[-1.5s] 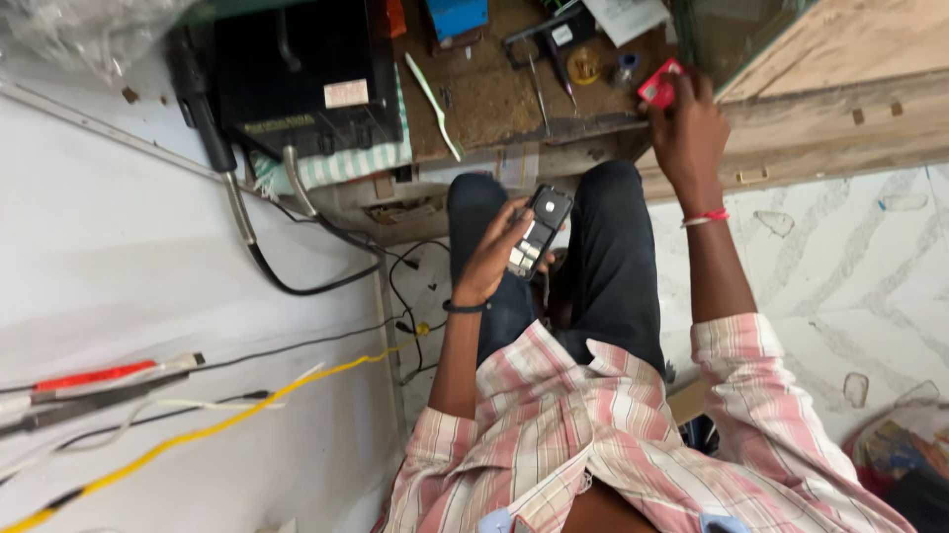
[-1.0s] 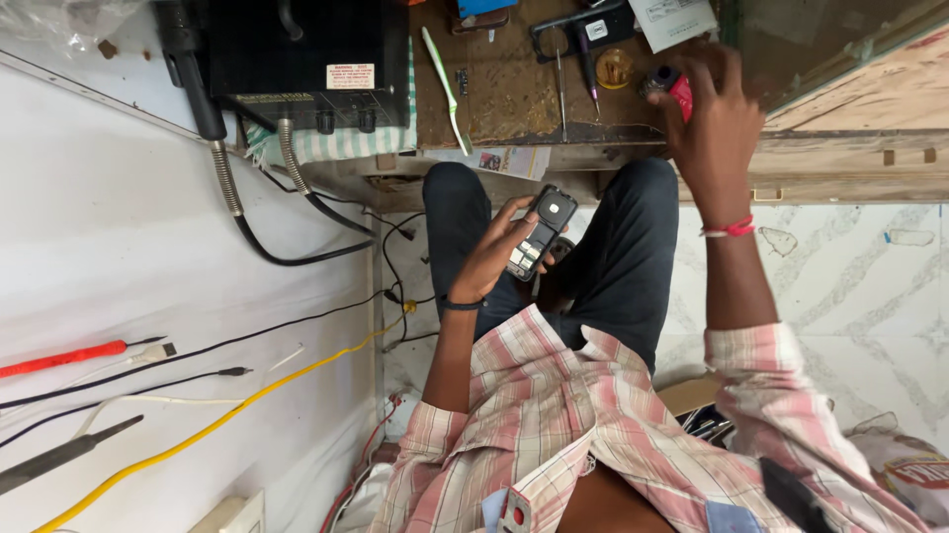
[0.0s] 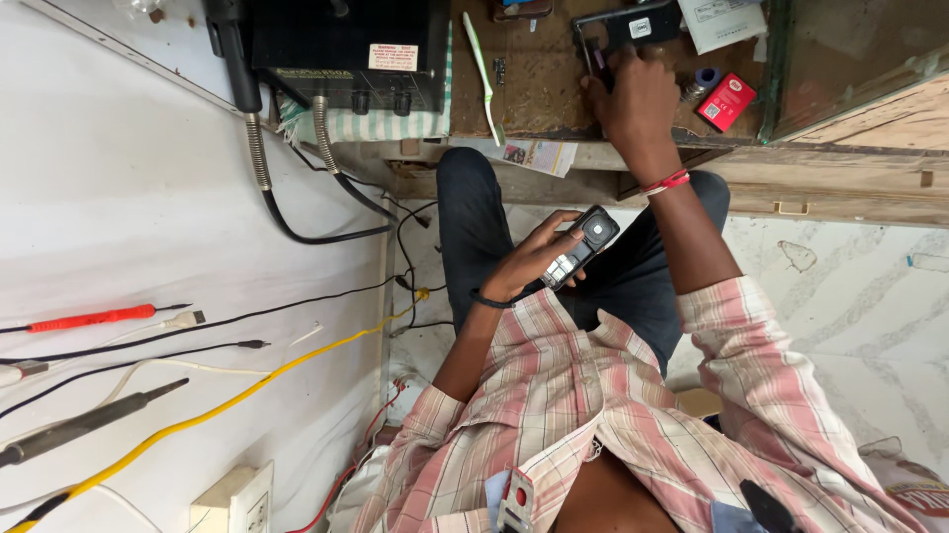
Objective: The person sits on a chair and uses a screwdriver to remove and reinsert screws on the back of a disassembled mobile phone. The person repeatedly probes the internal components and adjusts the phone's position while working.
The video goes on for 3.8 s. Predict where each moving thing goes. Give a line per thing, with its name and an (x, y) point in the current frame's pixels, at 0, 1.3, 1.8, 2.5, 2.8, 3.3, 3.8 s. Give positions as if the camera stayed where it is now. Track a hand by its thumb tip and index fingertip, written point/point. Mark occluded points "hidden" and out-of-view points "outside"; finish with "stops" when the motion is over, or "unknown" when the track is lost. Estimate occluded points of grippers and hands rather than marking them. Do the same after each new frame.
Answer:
black mobile phone with open back: (578, 247) (561, 242) (559, 242) (556, 195) (567, 189) (586, 204) (592, 211)
black phone back cover: (626, 28) (601, 36) (575, 52) stops
left hand: (579, 235)/(587, 219) (562, 231)/(572, 216) (558, 231)/(569, 214) (535, 187)/(550, 162) (542, 178)/(561, 153) (567, 198)/(581, 158) (575, 204)/(592, 167)
right hand: (586, 79)/(613, 64) (599, 93)/(582, 74) (659, 34)/(643, 24) (646, 30)/(639, 26) (643, 30)/(641, 35) (609, 148)/(609, 142) (623, 163)/(607, 144)

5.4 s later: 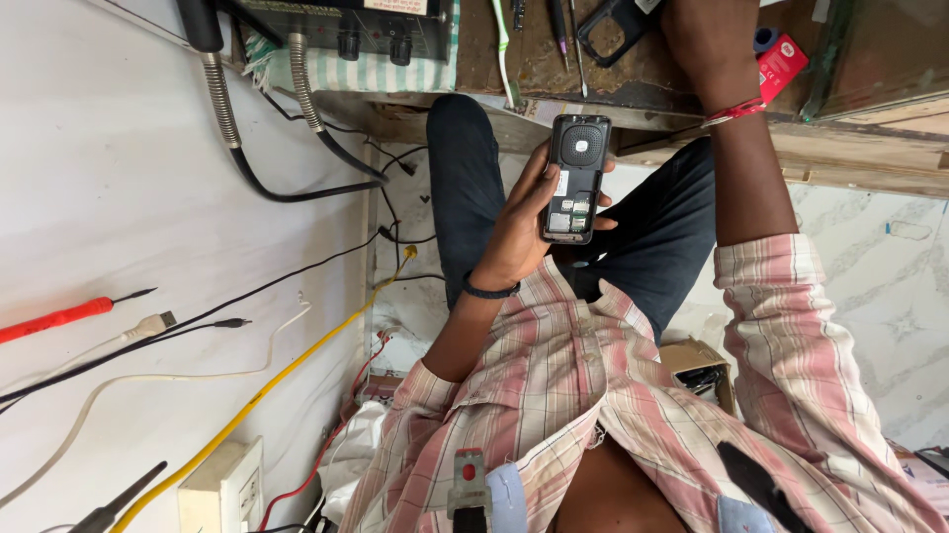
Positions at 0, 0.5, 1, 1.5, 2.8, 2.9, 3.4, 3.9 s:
black mobile phone with open back: (574, 179) (575, 177) (578, 177) (593, 184) (633, 232) (628, 233) stops
left hand: (550, 169)/(576, 131) (548, 167)/(577, 129) (550, 168)/(577, 132) (544, 169)/(594, 138) (611, 214)/(642, 192) (608, 214)/(638, 191) (601, 212)/(629, 185) (615, 218)/(636, 191)

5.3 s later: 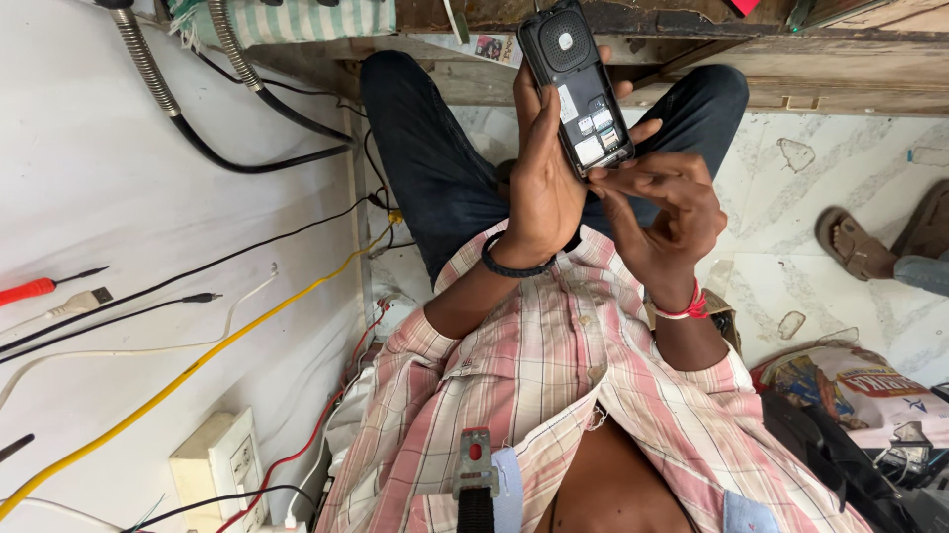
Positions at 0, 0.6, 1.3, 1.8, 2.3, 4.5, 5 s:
black mobile phone with open back: (575, 92) (582, 93) (588, 92) (576, 80) (554, 115) (492, 77) (504, 89)
left hand: (539, 100)/(553, 48) (554, 103)/(559, 50) (546, 92)/(573, 50) (531, 84)/(556, 32) (510, 99)/(551, 65) (447, 70)/(484, 27) (454, 80)/(500, 42)
right hand: (602, 185)/(647, 171) (611, 184)/(636, 193) (611, 185)/(635, 201) (606, 176)/(628, 180) outside unknown

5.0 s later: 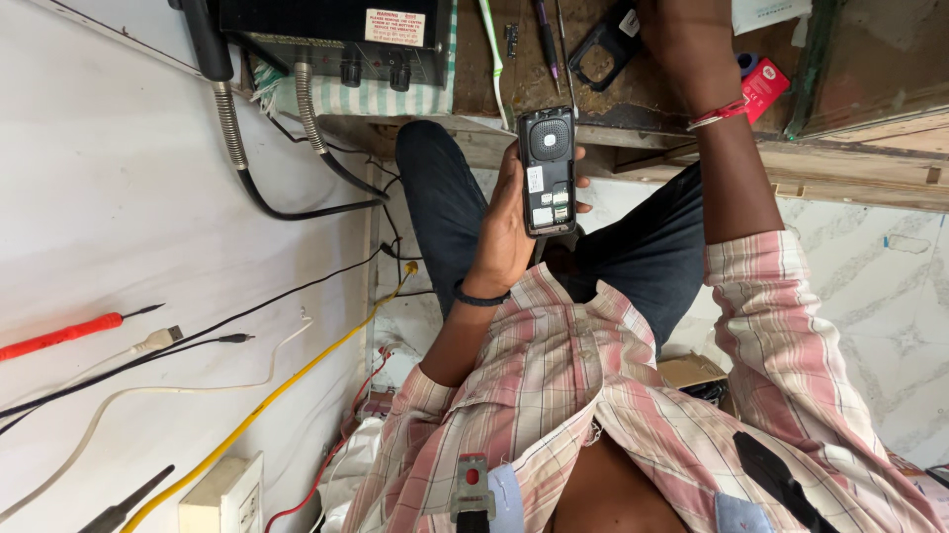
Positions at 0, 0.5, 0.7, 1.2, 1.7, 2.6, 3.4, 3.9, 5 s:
black mobile phone with open back: (549, 172) (555, 165) (561, 158) (574, 163) (578, 170) (597, 173) (603, 171) (595, 162) (542, 162)
left hand: (508, 162)/(547, 134) (513, 156)/(548, 120) (521, 151)/(556, 118) (541, 159)/(567, 129) (552, 166)/(574, 131) (574, 164)/(598, 140) (579, 162)/(605, 136) (565, 153)/(592, 127) (516, 147)/(543, 123)

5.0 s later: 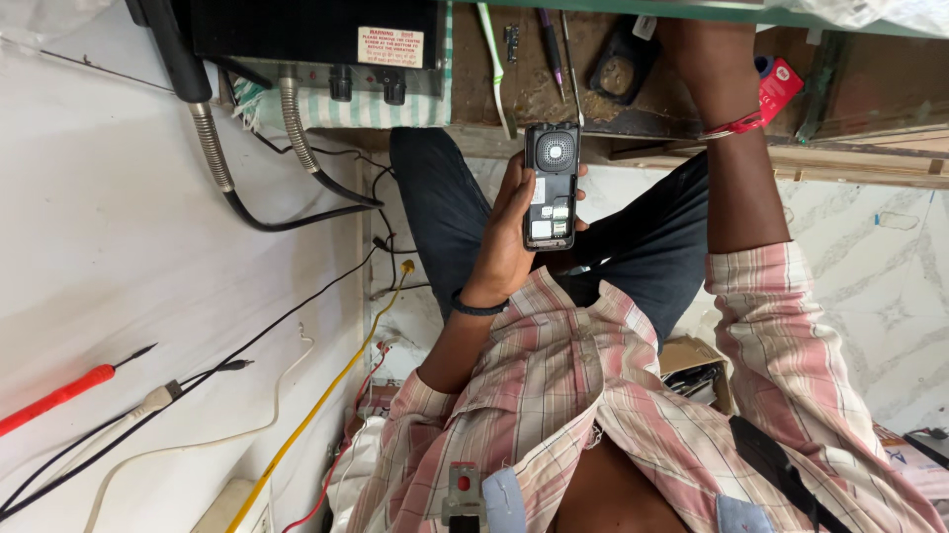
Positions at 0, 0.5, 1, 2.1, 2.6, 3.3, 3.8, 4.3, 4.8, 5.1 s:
black mobile phone with open back: (552, 187) (548, 186) (548, 193) (619, 218) (642, 229) (655, 235) (658, 239) (657, 239) (655, 245) (651, 245)
left hand: (526, 172)/(553, 145) (520, 171)/(550, 150) (515, 180)/(544, 151) (573, 205)/(608, 175) (598, 221)/(633, 190) (610, 230)/(626, 195) (616, 233)/(635, 200) (614, 230)/(641, 199) (602, 233)/(625, 196) (609, 239)/(607, 196)

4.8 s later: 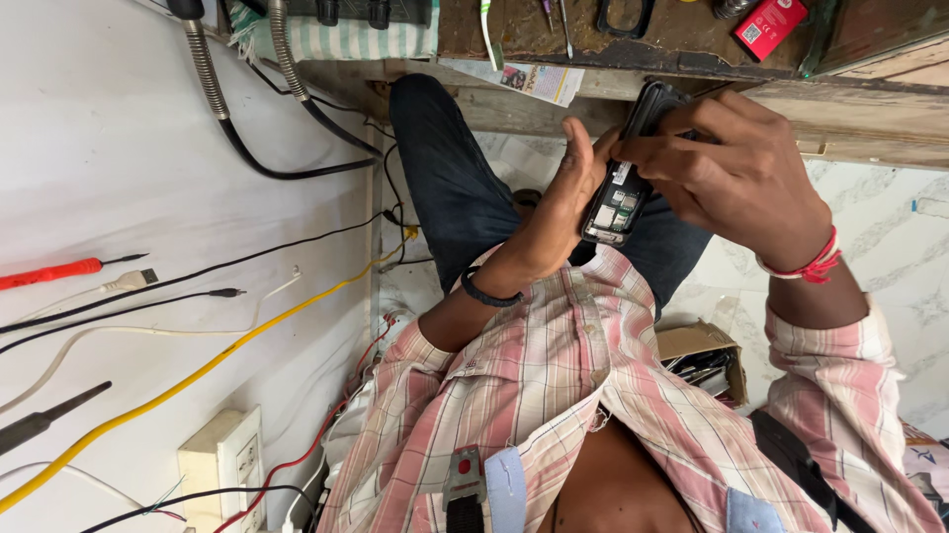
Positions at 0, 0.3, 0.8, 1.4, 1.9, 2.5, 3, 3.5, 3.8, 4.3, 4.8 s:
black mobile phone with open back: (630, 166) (629, 171) (629, 167) (632, 169) (633, 171) (637, 170) (639, 176) (651, 184) stops
left hand: (570, 144)/(604, 120) (581, 158)/(587, 124) (577, 152)/(590, 116) (580, 154)/(592, 119) (584, 156)/(604, 125) (578, 158)/(629, 137) (607, 184)/(617, 131) (607, 190)/(626, 149) (617, 191)/(636, 145) (614, 175)/(641, 145) (616, 194)/(626, 141)
right hand: (639, 166)/(644, 156) (641, 158)/(666, 155) (641, 152)/(652, 168) (634, 153)/(637, 157) (639, 158)/(703, 144) (644, 160)/(650, 153) (649, 167)/(702, 155) (656, 176)/(744, 134) (647, 170)/(754, 163) (690, 181)/(654, 166) (667, 161)/(746, 161)

